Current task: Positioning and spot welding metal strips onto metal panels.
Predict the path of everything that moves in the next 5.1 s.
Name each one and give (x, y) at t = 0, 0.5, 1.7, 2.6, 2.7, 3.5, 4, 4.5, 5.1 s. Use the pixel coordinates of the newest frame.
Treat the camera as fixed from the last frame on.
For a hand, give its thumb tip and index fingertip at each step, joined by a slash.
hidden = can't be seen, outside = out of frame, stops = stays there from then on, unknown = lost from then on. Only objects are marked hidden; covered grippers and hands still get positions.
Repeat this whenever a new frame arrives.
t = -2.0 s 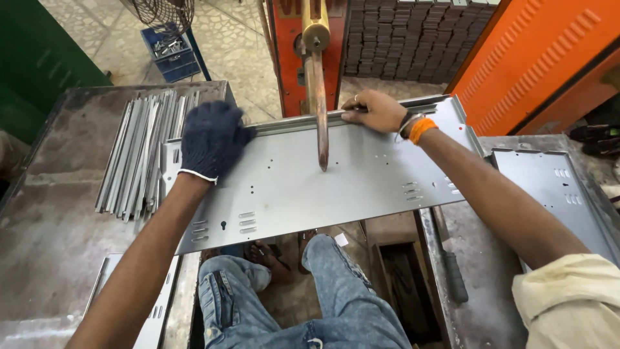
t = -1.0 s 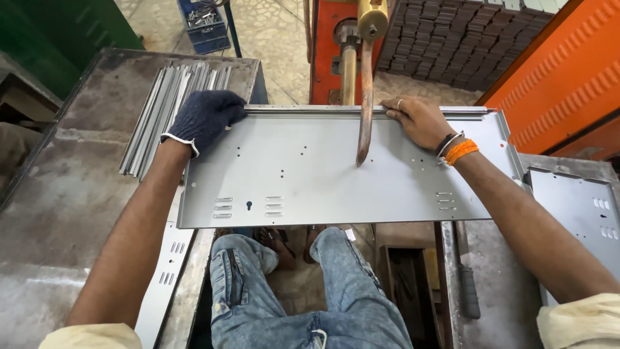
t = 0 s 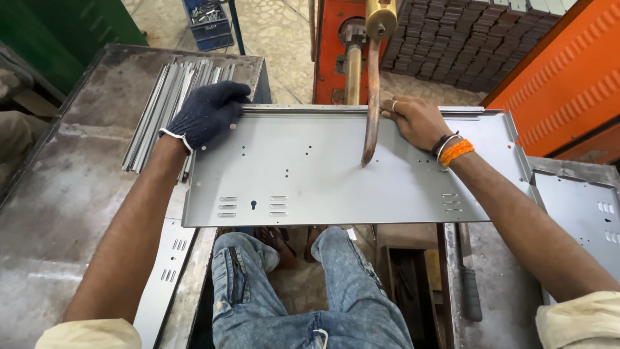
grey vented metal panel: (353, 168) (355, 172) (375, 228) (438, 236) (456, 237) (416, 236) (319, 227) (295, 236) (301, 236)
long metal spacer bar: (353, 115) (356, 117) (391, 161) (442, 173) (459, 173) (430, 173) (336, 166) (332, 170) (329, 171)
thin silver metal strip: (353, 109) (356, 111) (387, 155) (443, 168) (461, 167) (431, 167) (332, 160) (329, 164) (326, 164)
left hand: (237, 108)/(247, 90) (240, 117)/(245, 110) (265, 160)/(267, 149) (329, 165)/(323, 159) (347, 159)/(340, 156) (319, 165)/(305, 155) (280, 171)/(276, 148) (338, 175)/(316, 172) (331, 173)/(311, 173)
right hand: (385, 112)/(384, 109) (388, 115)/(392, 112) (415, 164)/(430, 166) (464, 176)/(496, 184) (478, 175)/(511, 183) (450, 180)/(469, 177) (395, 171)/(413, 179) (381, 172)/(392, 177) (379, 174)/(390, 174)

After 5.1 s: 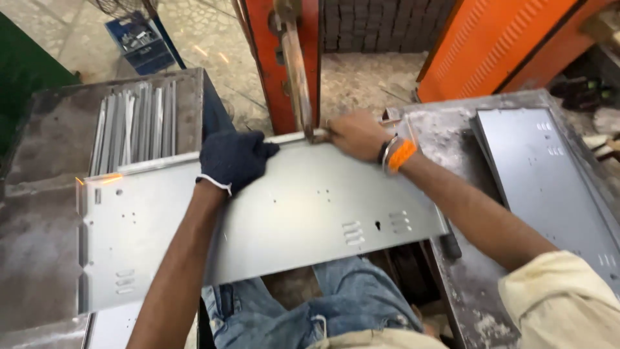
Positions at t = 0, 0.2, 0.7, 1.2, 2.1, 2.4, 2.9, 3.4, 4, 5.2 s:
grey vented metal panel: (266, 213) (236, 222) (205, 240) (205, 232) (272, 304) (274, 311) (277, 311) (217, 326) outside (134, 297)
long metal spacer bar: (276, 146) (251, 151) (213, 166) (207, 158) (287, 246) (285, 249) (332, 233) (356, 204) (284, 240) (217, 173)
thin silver metal strip: (271, 141) (242, 144) (206, 162) (202, 155) (277, 239) (274, 245) (268, 249) (155, 329) outside (94, 294)
left hand: (275, 146)/(257, 152) (253, 151)/(233, 156) (223, 169)/(199, 171) (224, 167)/(201, 170) (295, 267)/(277, 247) (293, 265)/(276, 247) (279, 263)/(268, 253) (146, 311)/(147, 309) (110, 314)/(96, 312) (169, 188)/(168, 178)
right hand: (324, 137)/(335, 135) (337, 131)/(337, 123) (339, 126)/(332, 125) (333, 125)/(330, 117) (364, 237)/(371, 211) (362, 230)/(360, 211) (319, 245)/(320, 234) (399, 231)/(403, 233) (304, 248)/(311, 250) (245, 192)/(247, 197)

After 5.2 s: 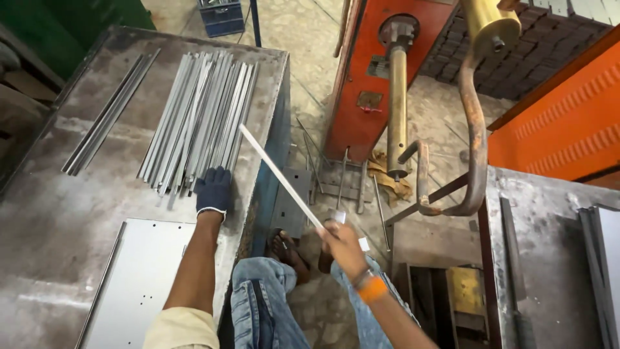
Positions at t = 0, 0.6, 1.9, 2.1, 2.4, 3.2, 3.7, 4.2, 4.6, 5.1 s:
long metal spacer bar: (295, 197) (257, 142) (233, 165) (246, 171) (252, 162) (249, 156) (252, 153) (248, 167) stops
left hand: (227, 184)/(229, 172) (238, 165)/(219, 142) (211, 201)/(215, 178) (217, 187)/(194, 170) (229, 174)/(205, 153) (243, 170)/(221, 152) (214, 188)/(193, 177) (225, 219)/(199, 203) (218, 201)/(209, 186) (224, 210)/(213, 198)
right hand: (321, 232)/(319, 237) (255, 157)/(260, 151) (238, 191)/(241, 179) (246, 190)/(246, 180) (252, 179)/(252, 171) (252, 176)/(250, 168) (254, 177)/(251, 168) (249, 181)/(247, 176) stops

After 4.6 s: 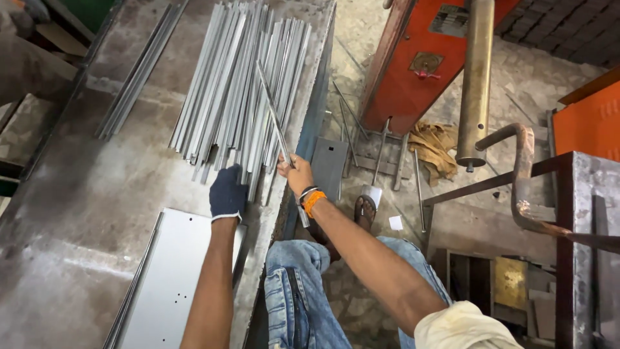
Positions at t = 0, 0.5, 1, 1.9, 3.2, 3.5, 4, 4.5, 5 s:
long metal spacer bar: (282, 143) (282, 142) (293, 142) (322, 216) outside outside outside outside outside
thin silver metal strip: (271, 155) (271, 155) (281, 145) (309, 208) outside outside outside outside outside
left hand: (246, 186)/(238, 168) (254, 198)/(242, 184) (273, 186)/(259, 185) (324, 278)/(309, 281) outside outside outside outside outside
right hand: (283, 162)/(280, 155) (283, 164)/(280, 156) (291, 161)/(289, 154) (309, 231)/(313, 219) outside outside outside outside outside

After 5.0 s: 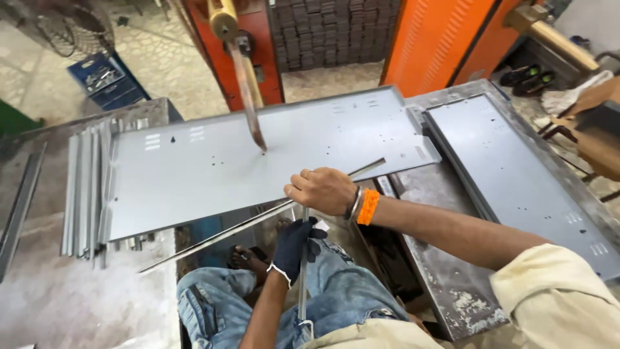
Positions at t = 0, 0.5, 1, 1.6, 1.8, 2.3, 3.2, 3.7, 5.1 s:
grey vented metal panel: (271, 160) (254, 153) (267, 152) (275, 185) (270, 171) (267, 178) (243, 155) (243, 151) (253, 158)
long metal spacer bar: (266, 213) (319, 146) (311, 87) (350, 103) (333, 108) (374, 114) (277, 114) (252, 117) (247, 116)
thin silver metal strip: (304, 252) (234, 263) (171, 208) (195, 195) (196, 186) (188, 164) (147, 148) (142, 179) (253, 150)
left hand: (309, 223)/(318, 222) (223, 250)/(234, 247) (189, 207)/(196, 197) (203, 194)/(211, 187) (196, 177)/(208, 173) (194, 163)/(204, 158) (152, 150)/(169, 155) (151, 185)/(168, 182) (230, 150)/(227, 143)
right hand: (301, 193)/(299, 189) (331, 145)/(336, 143) (351, 109)/(362, 112) (353, 135)/(348, 142) (338, 142)/(331, 151) (374, 119)/(384, 109) (289, 103)/(294, 100) (267, 99)/(271, 92) (271, 100)/(273, 96)

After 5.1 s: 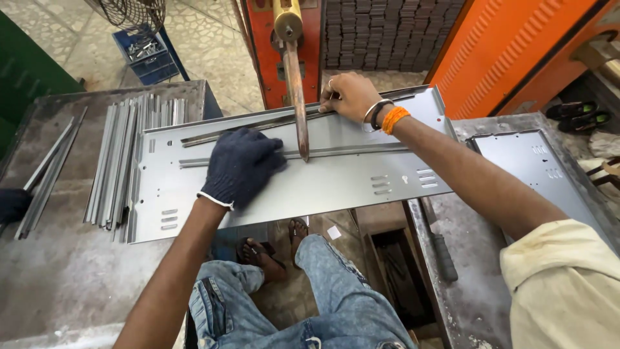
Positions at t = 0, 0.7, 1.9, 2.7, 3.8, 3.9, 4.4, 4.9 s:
grey vented metal panel: (295, 165) (291, 163) (281, 164) (292, 163) (295, 159) stops
long metal spacer bar: (295, 118) (296, 112) (286, 109) (293, 107) (284, 109) stops
thin silver metal strip: (295, 155) (296, 152) (286, 151) (290, 104) (282, 102) stops
left hand: (276, 155)/(275, 147) (240, 122)/(241, 112) (227, 121)/(240, 111) (231, 117)/(239, 112) (170, 128)/(165, 123) (170, 128)/(165, 125) (164, 130)/(167, 123) (174, 126)/(173, 113)
right hand: (323, 106)/(327, 102) (328, 118)/(311, 107) (351, 147)/(354, 144) (317, 107)/(326, 89) (326, 100)/(333, 94) (323, 99)/(327, 94) (318, 98)/(318, 92) (319, 98)/(318, 94)

